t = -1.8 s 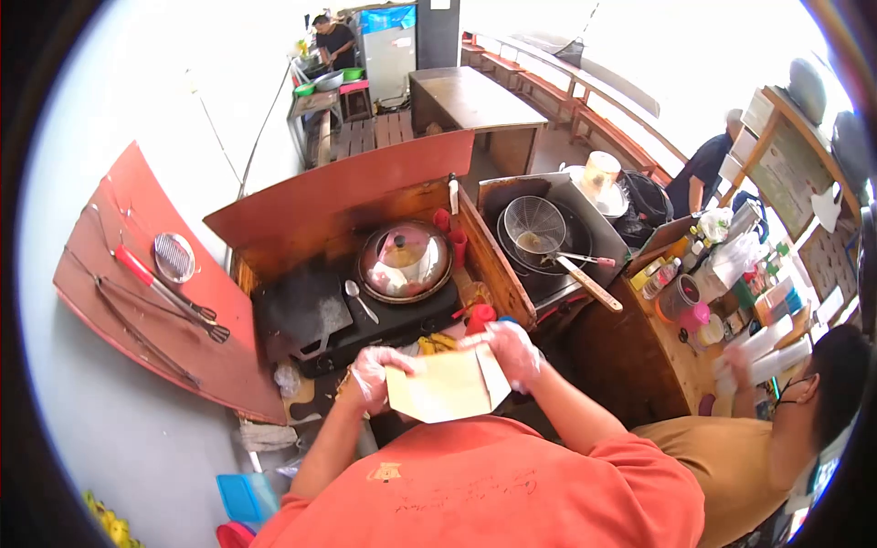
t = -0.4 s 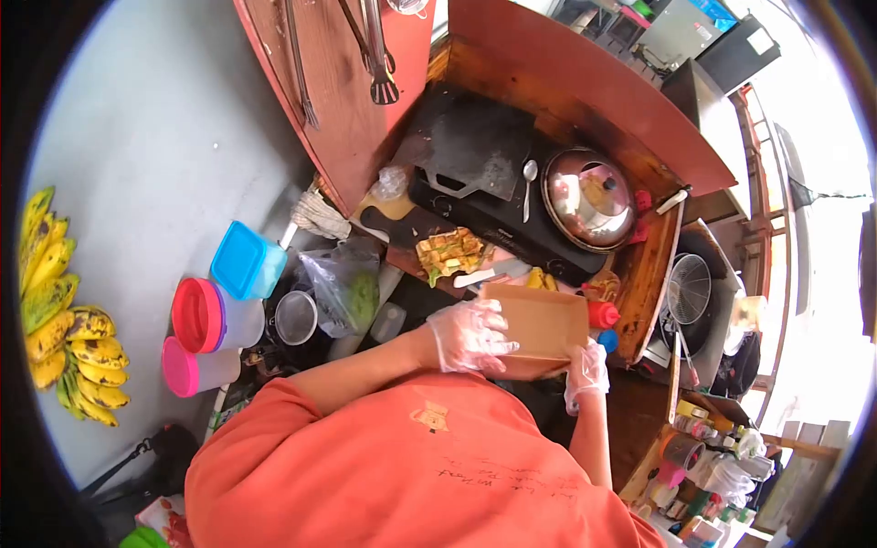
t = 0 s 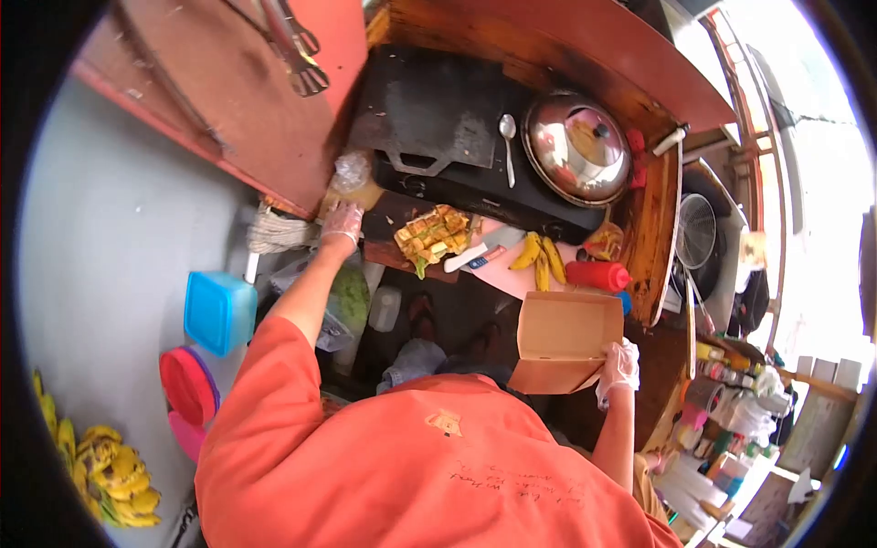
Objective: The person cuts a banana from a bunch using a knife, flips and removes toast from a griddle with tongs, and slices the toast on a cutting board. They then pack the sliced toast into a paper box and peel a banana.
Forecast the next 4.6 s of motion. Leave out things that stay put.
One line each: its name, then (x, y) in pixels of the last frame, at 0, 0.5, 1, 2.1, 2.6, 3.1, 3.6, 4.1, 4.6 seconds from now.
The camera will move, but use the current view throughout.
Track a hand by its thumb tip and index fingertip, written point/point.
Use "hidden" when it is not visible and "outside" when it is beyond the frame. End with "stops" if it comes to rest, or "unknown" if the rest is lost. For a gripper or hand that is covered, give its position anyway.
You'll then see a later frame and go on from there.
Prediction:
brown paper box: (566, 340) (569, 345) (583, 360) (563, 328) (559, 314) (460, 266) stops
dark wooden cutting board: (395, 230) (401, 237) (401, 237) (402, 246) (399, 275) (394, 283) (391, 265) (379, 268) (384, 267)
sliced toast with lettuce: (433, 237) (433, 237) (433, 237) (427, 241) (415, 263) (414, 268) (412, 253) (414, 256) (426, 239)
white-handled kitchen knife: (482, 248) (482, 248) (496, 246) (510, 248) stops
left hand: (356, 223)/(360, 205) (376, 239)/(377, 227) (509, 251)/(491, 251) (352, 243)/(355, 232) (347, 306)/(346, 293) (343, 315)/(340, 299) (343, 297)/(341, 278) stops
right hand: (609, 345)/(605, 343) (609, 346)/(605, 339) (624, 361)/(617, 355) (603, 322)/(598, 313) (586, 307)/(593, 298) (481, 254)/(482, 251) (485, 252)/(486, 244) (432, 301)/(395, 265) (425, 296)/(385, 282)

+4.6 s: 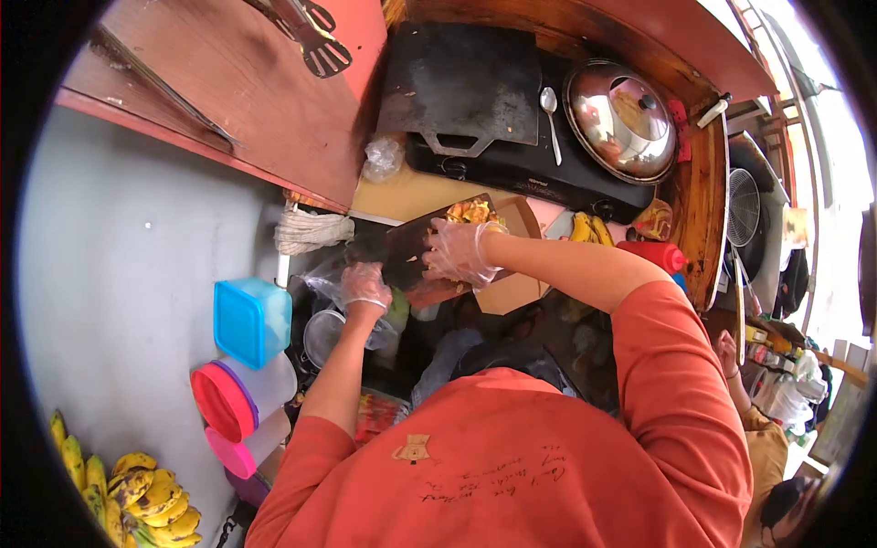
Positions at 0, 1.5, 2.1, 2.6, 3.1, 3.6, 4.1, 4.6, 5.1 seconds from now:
dark wooden cutting board: (425, 256) (438, 255) (431, 248) (431, 243) (434, 243) (387, 281) (381, 269) (384, 260) (411, 249)
sliced toast with lettuce: (470, 225) (455, 254) (483, 228) (491, 224) (503, 227) (510, 230) (500, 239) (495, 238) (509, 241)
left hand: (384, 285)/(381, 267) (378, 276)/(380, 259) (379, 272)/(380, 252) (377, 268)/(380, 246) (376, 264)/(381, 242) (320, 325)/(314, 304) (316, 322)/(309, 314) (320, 306)/(317, 303) (351, 287)/(348, 269)
right hand: (474, 287)/(430, 274) (458, 266)/(456, 225) (470, 281)/(437, 261) (466, 271)/(447, 251) (475, 276)/(458, 248) (485, 263)/(475, 236) (518, 251)/(517, 225) (542, 244)/(543, 248) (560, 246)/(558, 236)

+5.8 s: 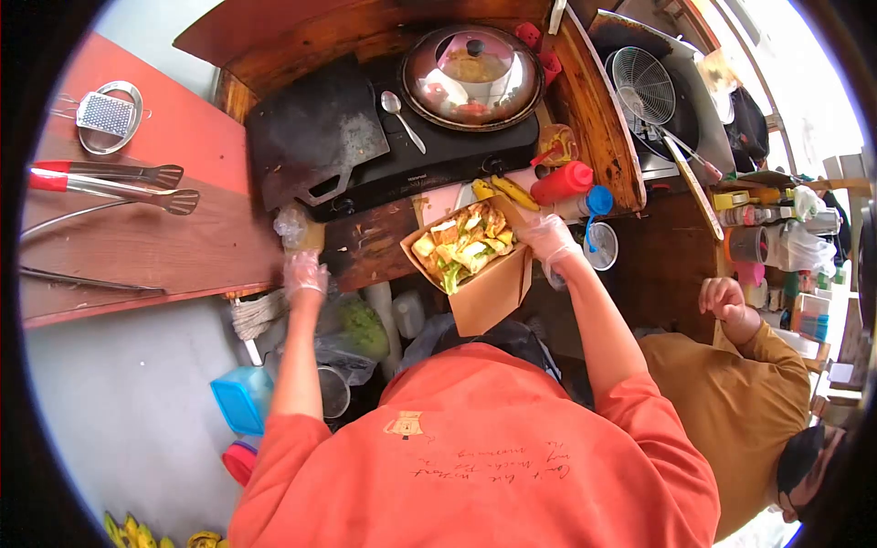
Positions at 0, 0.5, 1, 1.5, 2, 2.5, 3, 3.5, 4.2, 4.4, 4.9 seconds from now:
brown paper box: (470, 263) (483, 259) (576, 288) (634, 325) (703, 342) (743, 312) stops
sliced toast with lettuce: (463, 245) (479, 229) (575, 272) (644, 308) (731, 335) hidden hidden hidden hidden hidden hidden
left hand: (330, 271)/(322, 252) (422, 241)/(446, 223) (547, 257)/(557, 248) (642, 286)/(640, 272) (546, 236)/(545, 226) (396, 264)/(392, 254) (383, 282)/(376, 274) (444, 274)/(437, 262) (497, 218)/(483, 211) (489, 220)/(475, 213) (462, 234)/(455, 224)
right hand: (519, 230)/(509, 217) (545, 253)/(547, 268) (621, 311)/(613, 315) (682, 355)/(675, 344) (704, 380)/(700, 356) (717, 325)/(710, 304) (622, 197)/(570, 169) (643, 197)/(600, 165) (695, 205)/(667, 212) (593, 246)/(576, 249) (491, 226)/(498, 230)

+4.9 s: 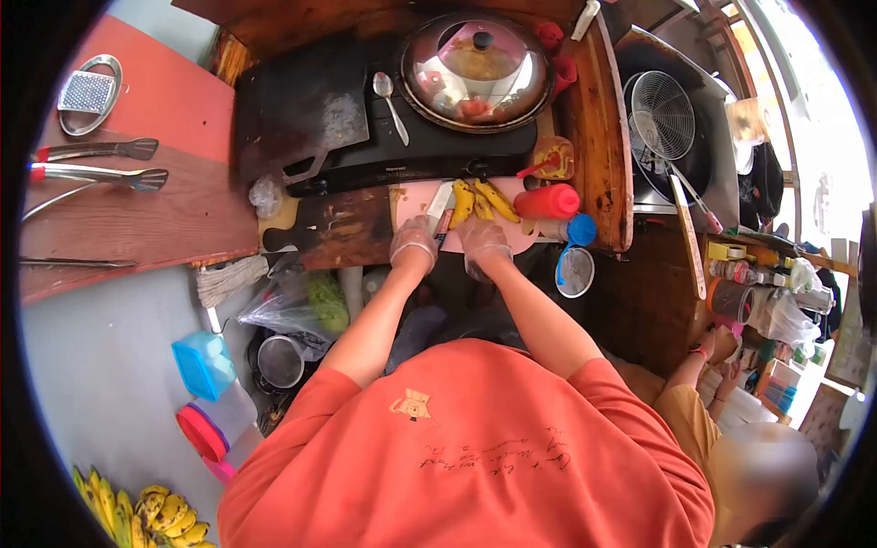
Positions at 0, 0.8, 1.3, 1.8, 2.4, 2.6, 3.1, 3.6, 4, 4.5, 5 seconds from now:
white-handled kitchen knife: (436, 208) (427, 206) (392, 247) (516, 193) (584, 179) (573, 166) (669, 124) (809, 350) (766, 448) (757, 433) (651, 291)
yellow banana: (482, 210) (470, 212) (485, 272) (593, 320) (587, 257) (593, 263) (640, 350) (666, 469) (670, 479) (670, 466) (741, 386)
red squeeze bottle: (547, 203) (547, 203) (547, 203) (547, 203) (559, 200) (556, 197) (616, 219) (713, 354) (715, 416) (713, 413) (730, 421)
blue-capped squeeze bottle: (567, 230) (567, 230) (567, 230) (567, 230) (578, 233) (583, 238) (628, 300) (670, 416) (679, 440) (705, 446) (705, 446)
left hand: (432, 234)/(426, 223) (429, 227)/(415, 213) (377, 283)/(377, 277) (515, 248)/(510, 222) (580, 215)/(575, 196) (580, 213)/(569, 194) (647, 234)/(654, 205) (743, 400)/(748, 364) (719, 454)/(732, 427) (721, 439)/(722, 413) (672, 295)/(674, 277)
right hand: (463, 231)/(471, 236) (459, 219)/(468, 230) (469, 272)/(464, 281) (572, 298)/(583, 296) (571, 240)/(572, 243) (574, 244)/(582, 247) (613, 317)/(624, 321) (659, 431)/(669, 432) (670, 445)/(673, 449) (686, 448)/(684, 438) (739, 357)/(754, 359)

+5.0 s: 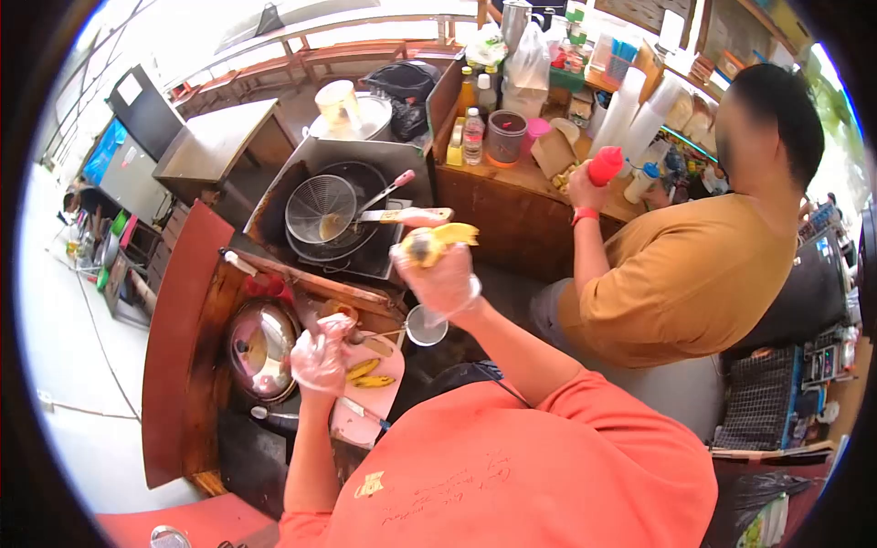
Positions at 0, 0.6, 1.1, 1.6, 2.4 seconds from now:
white-handled kitchen knife: (349, 336) (219, 436) (220, 459) (256, 448) (278, 450)
yellow banana: (436, 242) (236, 410) (264, 467) (288, 466) (299, 416)
left hand: (340, 330)/(340, 316) (250, 473)/(225, 456) (252, 485)/(257, 482) (300, 493)/(289, 487) (315, 467)/(323, 467)
right hand: (402, 254)/(411, 227) (239, 437)/(236, 422) (272, 464)/(257, 452) (298, 457)/(281, 450) (294, 383)/(285, 405)

